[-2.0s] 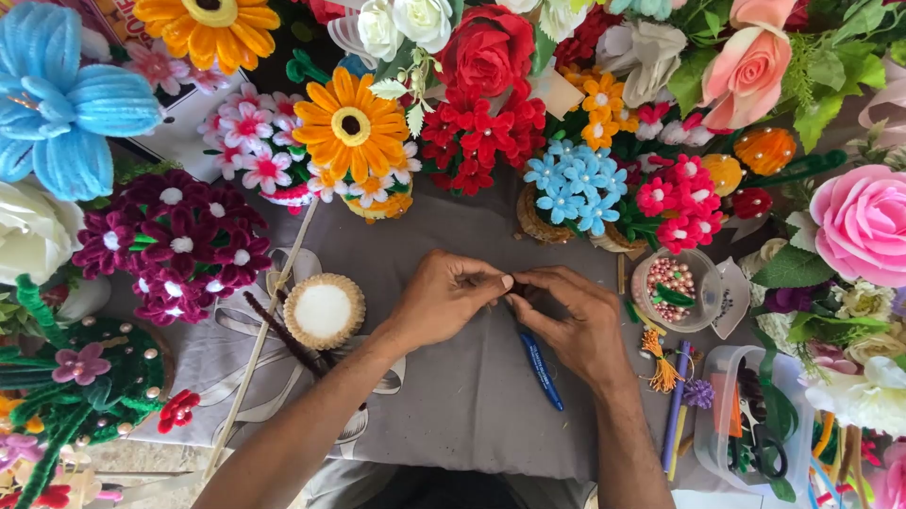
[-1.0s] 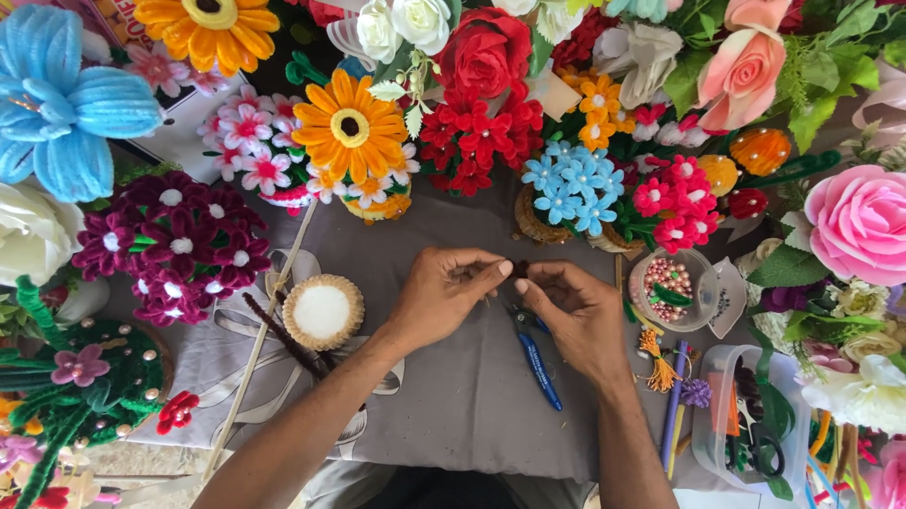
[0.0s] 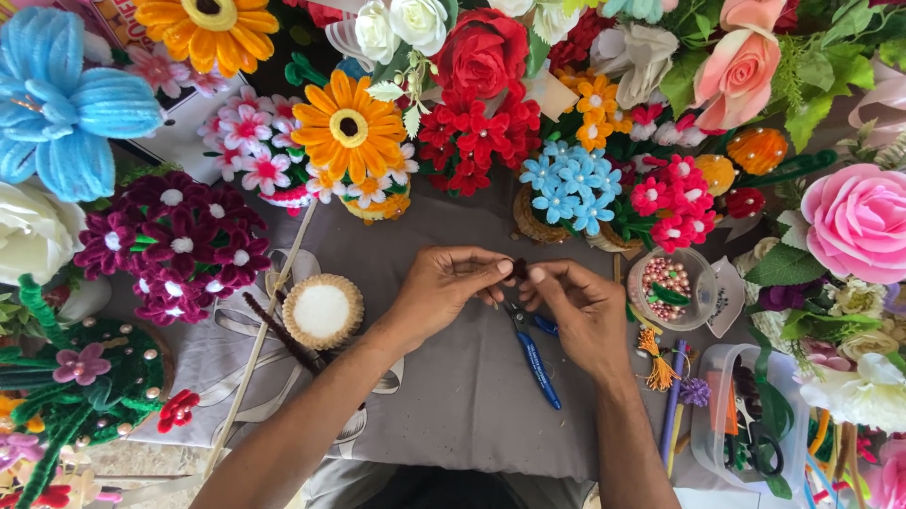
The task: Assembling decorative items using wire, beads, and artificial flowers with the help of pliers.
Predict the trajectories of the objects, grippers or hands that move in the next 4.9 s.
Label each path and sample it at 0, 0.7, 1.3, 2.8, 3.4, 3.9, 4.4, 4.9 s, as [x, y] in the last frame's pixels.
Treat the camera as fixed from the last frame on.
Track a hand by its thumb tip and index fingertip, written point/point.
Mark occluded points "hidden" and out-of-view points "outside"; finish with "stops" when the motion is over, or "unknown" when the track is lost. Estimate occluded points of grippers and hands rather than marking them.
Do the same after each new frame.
right hand: [535, 271]/[526, 274] [526, 282]/[527, 267] [538, 274]/[533, 275] [526, 280]/[528, 267] [519, 280]/[519, 265] [515, 283]/[517, 273] stops

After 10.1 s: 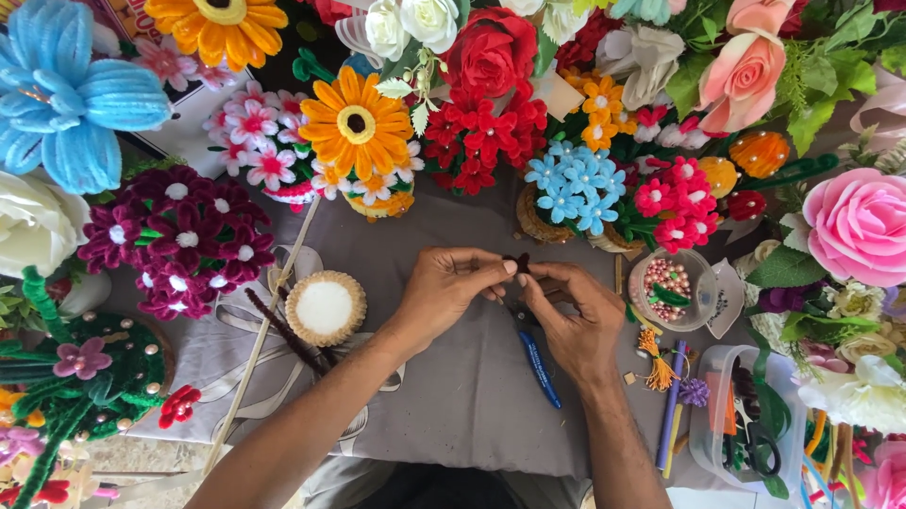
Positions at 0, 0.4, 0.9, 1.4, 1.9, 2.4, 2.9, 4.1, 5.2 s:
right hand: [528, 276]/[534, 259] [526, 277]/[530, 265] [519, 278]/[521, 271] [513, 283]/[518, 277] [513, 288]/[523, 272] [521, 283]/[530, 256] [525, 280]/[529, 259] [525, 279]/[528, 267] [522, 278]/[521, 267]

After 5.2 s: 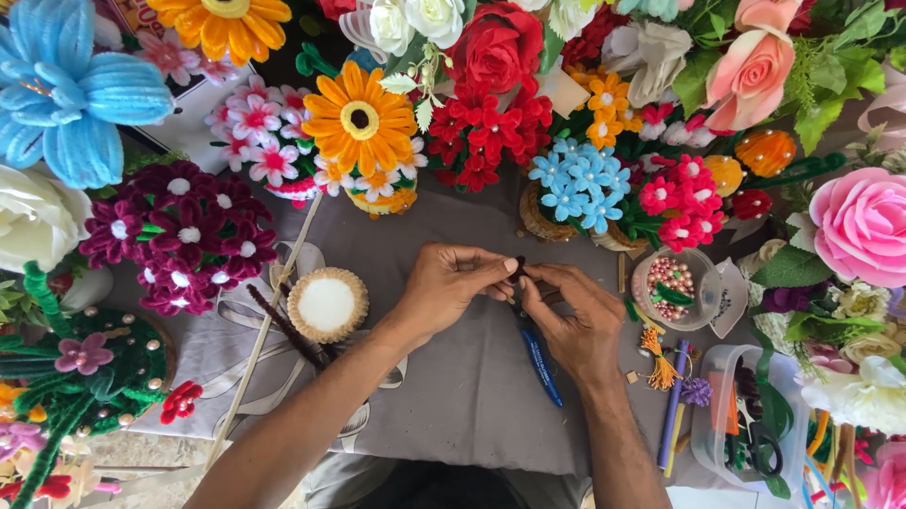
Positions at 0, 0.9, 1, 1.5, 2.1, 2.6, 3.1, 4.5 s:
small dark maroon pipe-cleaner flower: [518, 267] [522, 263] [520, 259] [521, 265] [525, 267] [526, 272] [518, 281] [596, 290]
small woven pot with white filling: [328, 304] [328, 304] [328, 304] [328, 304] [328, 304] [328, 304] [328, 304] [429, 335]
left hand: [513, 267]/[515, 264] [515, 262]/[516, 258] [514, 256]/[516, 254] [516, 252]/[520, 256] [515, 263]/[515, 253] [518, 276]/[519, 261] [509, 280]/[511, 265] [469, 365]/[438, 295]
right hand: [525, 276]/[525, 265] [531, 274]/[534, 254] [525, 278]/[533, 255] [524, 273]/[528, 252] [528, 282]/[540, 246] [537, 271]/[536, 264] [535, 274]/[533, 275] unknown

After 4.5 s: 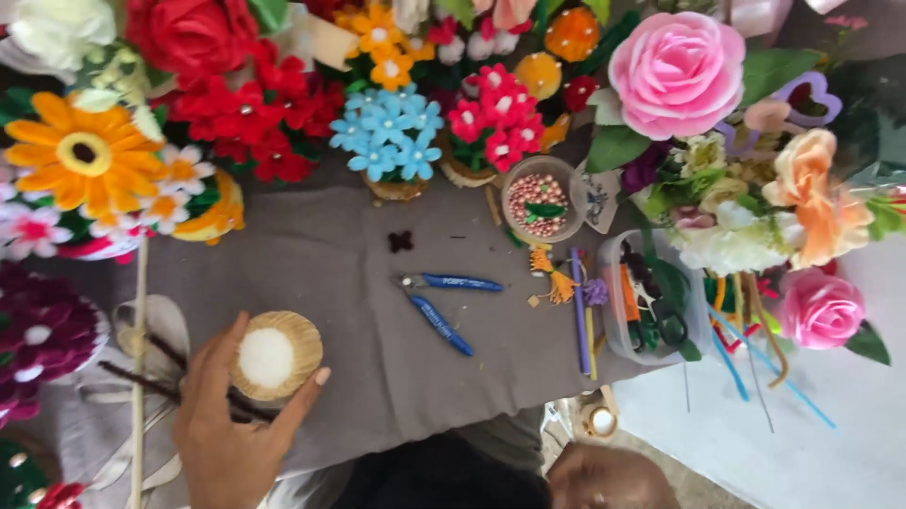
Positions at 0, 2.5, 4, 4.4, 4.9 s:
small woven pot with white filling: [275, 355] [284, 329] [263, 296] stops
left hand: [317, 368]/[241, 319] [316, 353]/[258, 303] [294, 326]/[219, 273] [293, 327]/[208, 283] [329, 346]/[309, 326]

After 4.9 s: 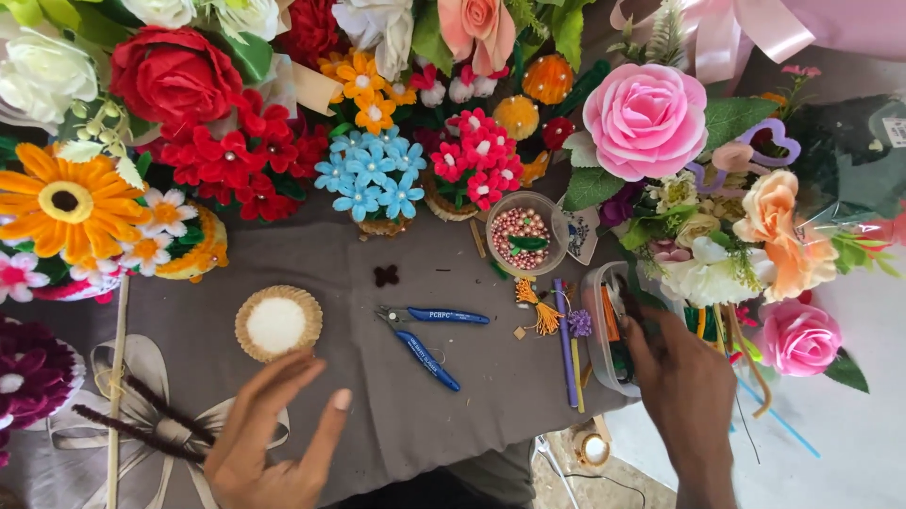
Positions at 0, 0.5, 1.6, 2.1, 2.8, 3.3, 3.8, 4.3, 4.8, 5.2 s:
bent dark maroon pipe cleaner: hidden [424, 343] [369, 348] [364, 386] [366, 345] [374, 349] [338, 389] [344, 363] [345, 390] [347, 354]
left hand: [343, 385]/[324, 364] [423, 360]/[442, 341] [371, 362]/[375, 351] [371, 377]/[378, 410] [362, 365]/[356, 353] [360, 370]/[357, 358] [353, 373]/[361, 377] [345, 360]/[354, 367] [354, 363]/[363, 382] [343, 359]/[357, 357]
right hand: [629, 325]/[642, 312] [437, 377]/[435, 359] [399, 338]/[395, 326] [390, 360]/[386, 345] [391, 345]/[385, 333] [400, 346]/[392, 346] [380, 352]/[368, 342] [385, 348]/[381, 327] [384, 340]/[392, 340] [380, 345]/[380, 319]

